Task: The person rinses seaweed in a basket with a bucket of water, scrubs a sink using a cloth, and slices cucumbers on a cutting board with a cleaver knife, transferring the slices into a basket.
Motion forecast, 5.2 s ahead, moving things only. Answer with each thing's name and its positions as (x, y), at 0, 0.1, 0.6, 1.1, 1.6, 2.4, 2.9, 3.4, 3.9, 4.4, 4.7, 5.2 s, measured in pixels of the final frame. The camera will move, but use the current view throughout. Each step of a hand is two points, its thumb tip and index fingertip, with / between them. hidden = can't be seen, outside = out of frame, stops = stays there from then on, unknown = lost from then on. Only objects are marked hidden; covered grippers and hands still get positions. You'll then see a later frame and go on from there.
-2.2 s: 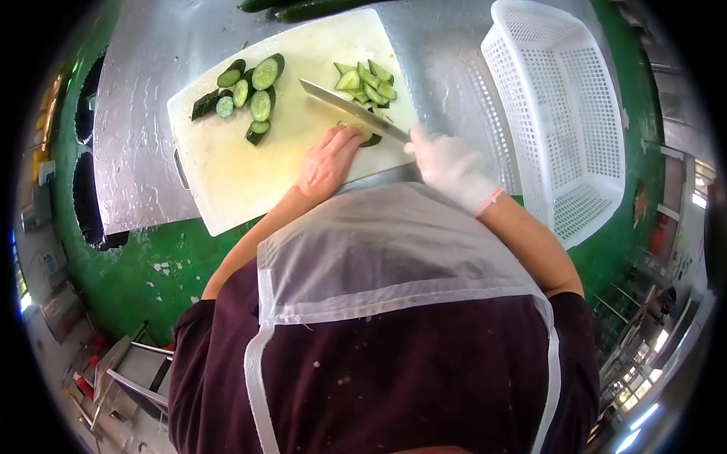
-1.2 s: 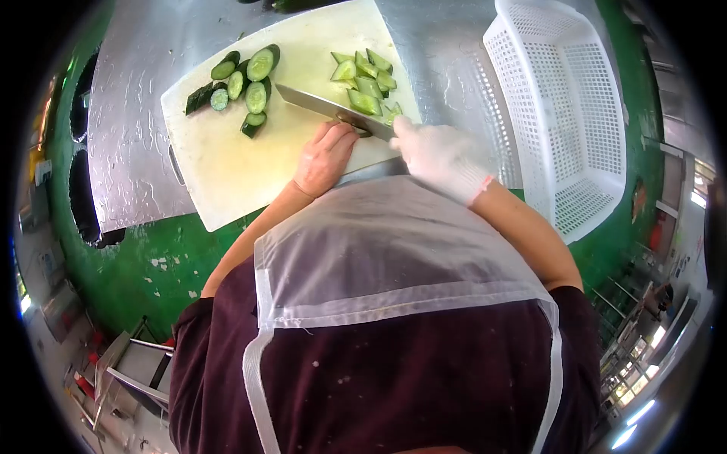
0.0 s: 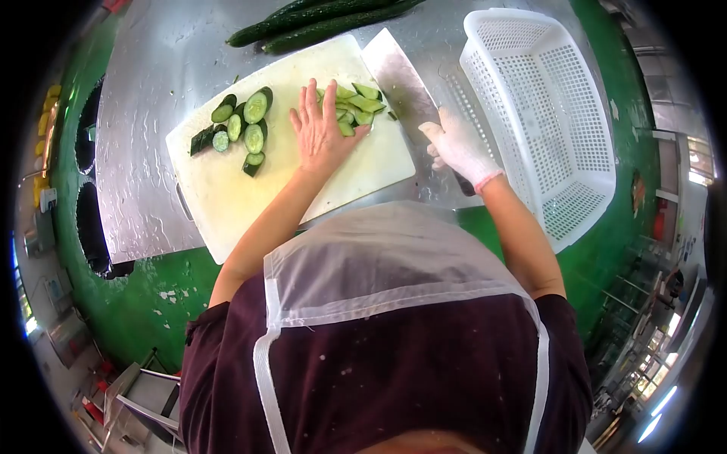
cleaver knife: (407, 89) (409, 90) (379, 125) (437, 90) (601, 138) (464, 121) (470, 131) (493, 128) (629, 169) (600, 177) (571, 141) (519, 105)
pile of cucumber slices: (357, 107) (357, 105) (348, 98) (420, 57) (519, 92) stops
left hand: (365, 128)/(335, 83) (370, 126)/(337, 80) (372, 117)/(353, 82) (447, 82)/(455, 48) (482, 73)/(490, 44) (362, 135)/(372, 123) (408, 118)/(412, 110) (627, 53)/(636, 56) (580, 170)/(594, 138) (584, 216)/(599, 173) (534, 51)/(522, 31) (365, 50)/(369, 37)
right hand: (426, 127)/(434, 130) (427, 129)/(432, 133) (388, 148)/(390, 148) (441, 135)/(433, 126) (583, 171)/(584, 168) (472, 159)/(471, 157) (471, 163)/(470, 164) (505, 166)/(499, 159) (607, 187)/(605, 180) (616, 208)/(617, 213) (610, 194)/(613, 191) (515, 165)/(519, 163)

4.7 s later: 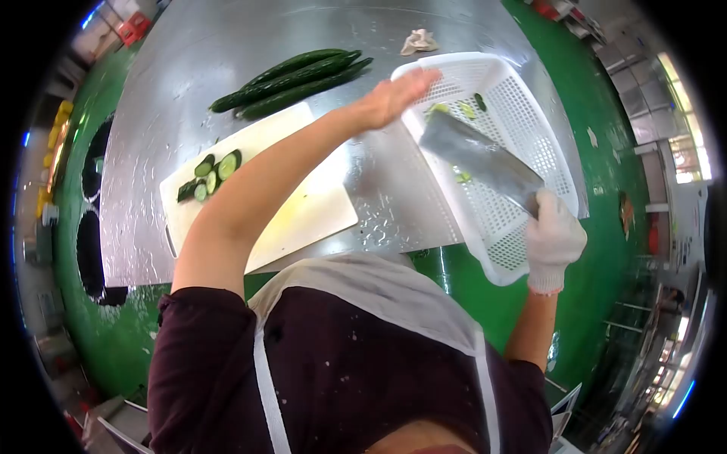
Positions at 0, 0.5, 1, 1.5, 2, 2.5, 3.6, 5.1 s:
cleaver knife: (488, 162) (431, 141) (404, 199) (406, 194) (381, 190) (333, 169) (325, 179) (301, 166)
large cucumber chunk: (229, 165) (229, 165) (229, 165) (229, 165) (229, 165) (229, 165) (309, 171) (307, 174)
left hand: (422, 87)/(431, 72) (311, 115)/(315, 103) (351, 103)/(356, 99) (360, 74)/(361, 64) (180, 194)/(162, 197) (208, 168)/(187, 165) (304, 189)/(310, 172) (303, 186)/(307, 178)
right hand: (541, 204)/(544, 199) (431, 197)/(439, 196) (421, 234)/(433, 239) (426, 228)/(438, 232) (400, 227)/(413, 228) (353, 210)/(364, 200) (372, 210)/(372, 204) (339, 195)/(351, 195)

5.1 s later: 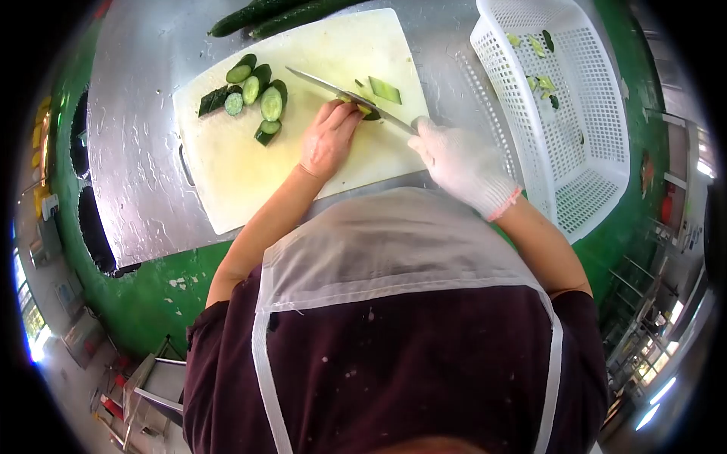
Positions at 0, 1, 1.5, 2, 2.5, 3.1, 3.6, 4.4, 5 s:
cleaver knife: (358, 100) (356, 79) (383, 99) (370, 118) (351, 127) (344, 111) (336, 113) (333, 127) (354, 127)
oval cucumber chunk: (274, 101) (274, 101) (293, 98) (370, 136) (367, 135) (367, 137) (366, 141) hidden hidden
small cucumber chunk: (268, 132) (268, 132) (268, 132) (268, 132) (268, 132) (268, 132) (268, 132) (268, 128) (358, 140)
left hand: (353, 122)/(362, 112) (350, 119)/(353, 111) (304, 115)/(294, 93) (361, 157)/(375, 139) (364, 151)/(373, 139) (364, 151)/(368, 145) (363, 152)/(367, 147) (275, 137)/(259, 126) (350, 149)/(355, 140)
right hand: (414, 141)/(426, 140) (390, 117)/(402, 123) (421, 140)/(430, 147) (436, 166)/(436, 154) (413, 157)/(422, 152) (401, 148)/(410, 143) (393, 148)/(402, 143) (386, 156)/(394, 149) (416, 164)/(427, 159)

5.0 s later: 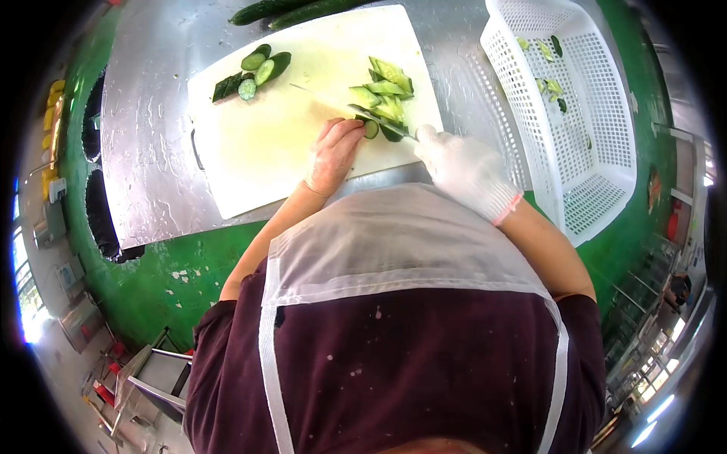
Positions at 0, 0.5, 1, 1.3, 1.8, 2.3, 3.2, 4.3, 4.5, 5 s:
cleaver knife: (363, 113) (350, 101) (344, 102) (352, 93) (350, 93) (351, 98) (380, 134) (424, 92) (394, 92) (604, 95)
pile of cucumber slices: (384, 91) (384, 91) (384, 91) (384, 91) (384, 91) (384, 91) (384, 91) (394, 83) (379, 79) (607, 68)
left hand: (359, 137)/(364, 128) (358, 136)/(362, 128) (358, 138)/(361, 130) (358, 138)/(361, 131) (358, 137)/(361, 130) (357, 138)/(361, 130) (372, 174)/(381, 104) (423, 115)/(409, 63) (411, 99)/(393, 60) (615, 79)/(633, 60)
right hand: (423, 151)/(434, 148) (404, 146)/(413, 145) (396, 144)/(409, 142) (395, 138)/(409, 137) (394, 134)/(404, 133) (399, 141)/(410, 141) (419, 135)/(422, 131) (437, 134)/(436, 140) (410, 131)/(405, 137) (594, 124)/(579, 115)

